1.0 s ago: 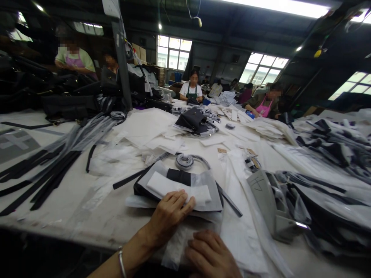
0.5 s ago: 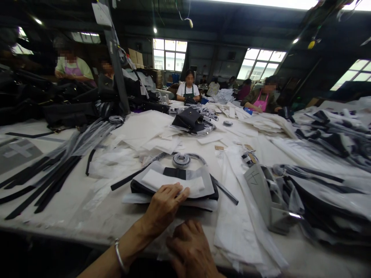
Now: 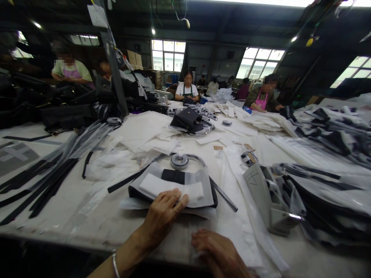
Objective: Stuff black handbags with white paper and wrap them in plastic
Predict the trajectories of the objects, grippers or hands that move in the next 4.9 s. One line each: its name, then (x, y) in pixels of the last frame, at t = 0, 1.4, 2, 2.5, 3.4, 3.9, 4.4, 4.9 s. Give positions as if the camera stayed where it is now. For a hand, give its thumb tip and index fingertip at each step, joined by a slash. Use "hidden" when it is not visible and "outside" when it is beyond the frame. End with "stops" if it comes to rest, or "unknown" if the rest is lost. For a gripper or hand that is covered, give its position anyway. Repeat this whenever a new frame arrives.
translucent plastic strip: hidden (189, 193) (192, 185) (192, 188) (196, 190) (192, 188) (193, 190) (193, 191)
left hand: (177, 205)/(188, 197) (187, 209)/(191, 207) (189, 205)/(194, 200) (194, 216)/(196, 203) (191, 213)/(196, 204) (196, 219)/(196, 205) (199, 224)/(198, 204) (200, 223)/(196, 204)
right hand: (202, 255)/(196, 253) (196, 199)/(196, 208) (195, 196)/(198, 200) (200, 189)/(204, 193) (298, 200)/(300, 207) (248, 219)/(253, 227) (194, 204)/(194, 199) (193, 188)/(189, 172)

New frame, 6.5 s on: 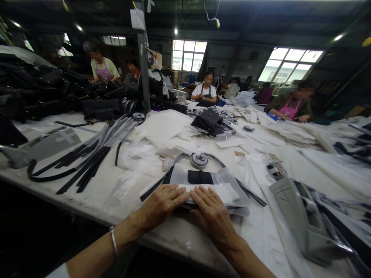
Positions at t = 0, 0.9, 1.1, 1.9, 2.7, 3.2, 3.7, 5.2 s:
black handbag wrapped in plastic and white paper: (203, 189) (205, 181) (204, 180) (204, 179) (197, 172) (199, 170) (199, 167) (216, 184)
translucent plastic strip: hidden hidden (222, 184) (222, 184) (219, 172) (219, 168) (217, 164) (242, 191)
translucent plastic strip: hidden hidden hidden (262, 220) (199, 214) (196, 210) hidden hidden
left hand: (178, 202)/(189, 195) (174, 196)/(190, 187) (178, 196)/(190, 187) (176, 192)/(182, 180) (172, 185)/(178, 173) (172, 183)/(177, 170) (172, 181)/(176, 169) (199, 200)/(206, 191)
right hand: (198, 206)/(191, 193) (192, 197)/(191, 184) (190, 194)/(189, 186) (279, 218)/(271, 221) (208, 224)/(207, 224) (204, 203)/(200, 185) unknown

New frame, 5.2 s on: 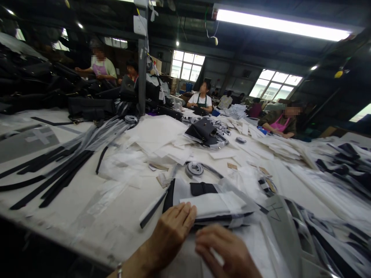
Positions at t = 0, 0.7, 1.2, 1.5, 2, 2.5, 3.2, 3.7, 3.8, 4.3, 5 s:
black handbag wrapped in plastic and white paper: (209, 204) (207, 209) (210, 207) (214, 204) (218, 206) (214, 205) (212, 205) stops
translucent plastic strip: hidden (191, 180) (197, 204) (195, 214) (195, 208) (194, 207) (194, 211) (192, 215) (193, 214) (194, 213) (191, 211)
left hand: (189, 223)/(198, 211) (196, 230)/(203, 217) (191, 225)/(199, 207) (186, 219)/(198, 207) (181, 215)/(197, 200) (180, 214)/(196, 203) (178, 213)/(195, 204) (179, 219)/(193, 207) (179, 219)/(193, 206) (184, 219)/(196, 210) (186, 221)/(193, 211)
right hand: (206, 228)/(201, 231) (194, 174)/(199, 179) (197, 205)/(203, 209) (208, 224)/(213, 234) (215, 268)/(207, 261) outside (225, 257)/(217, 263) (203, 258)/(192, 256) (200, 261)/(189, 259) (188, 254)/(184, 259) (201, 232)/(188, 229)

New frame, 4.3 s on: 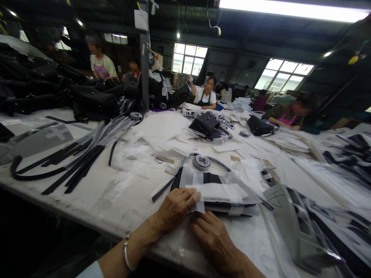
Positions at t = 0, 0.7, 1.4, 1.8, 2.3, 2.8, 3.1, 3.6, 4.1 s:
translucent plastic strip: (198, 198) (196, 196) (197, 194) (198, 192) (199, 191) (197, 191) (197, 188) (194, 188) (198, 185)
left hand: (190, 203)/(200, 195) (191, 205)/(198, 197) (190, 205)/(197, 195) (192, 207)/(200, 202) (192, 208)/(198, 204) (197, 204)/(195, 204) (192, 196)/(195, 199) (198, 208)/(203, 199) (192, 206)/(202, 199)
right hand: (194, 230)/(191, 235) (205, 213)/(194, 210) (208, 216)/(197, 217) (212, 217)/(201, 220) (208, 213)/(201, 218) (198, 193)/(201, 198) (196, 193)/(201, 195) (195, 193)/(198, 190) (349, 228)/(350, 234)

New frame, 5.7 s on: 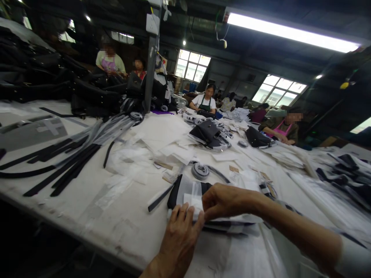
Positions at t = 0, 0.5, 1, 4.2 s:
black handbag wrapped in plastic and white paper: (210, 205) (209, 205) (205, 205) (201, 208)
translucent plastic strip: (196, 198) (193, 197) (190, 196) (181, 200)
left hand: (196, 223)/(203, 213) (195, 224)/(202, 213) (189, 221)/(202, 213) (173, 188)/(173, 177)
right hand: (207, 217)/(208, 217) (197, 205)/(199, 193) (200, 192)/(202, 186) unknown

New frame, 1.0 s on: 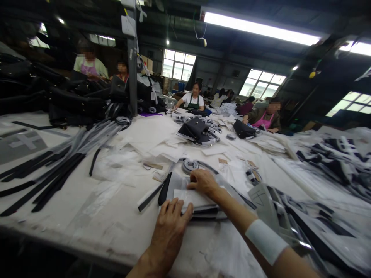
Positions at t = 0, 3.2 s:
translucent plastic strip: (181, 192) (172, 196)
left hand: (180, 214)/(192, 205) (163, 186)/(163, 175)

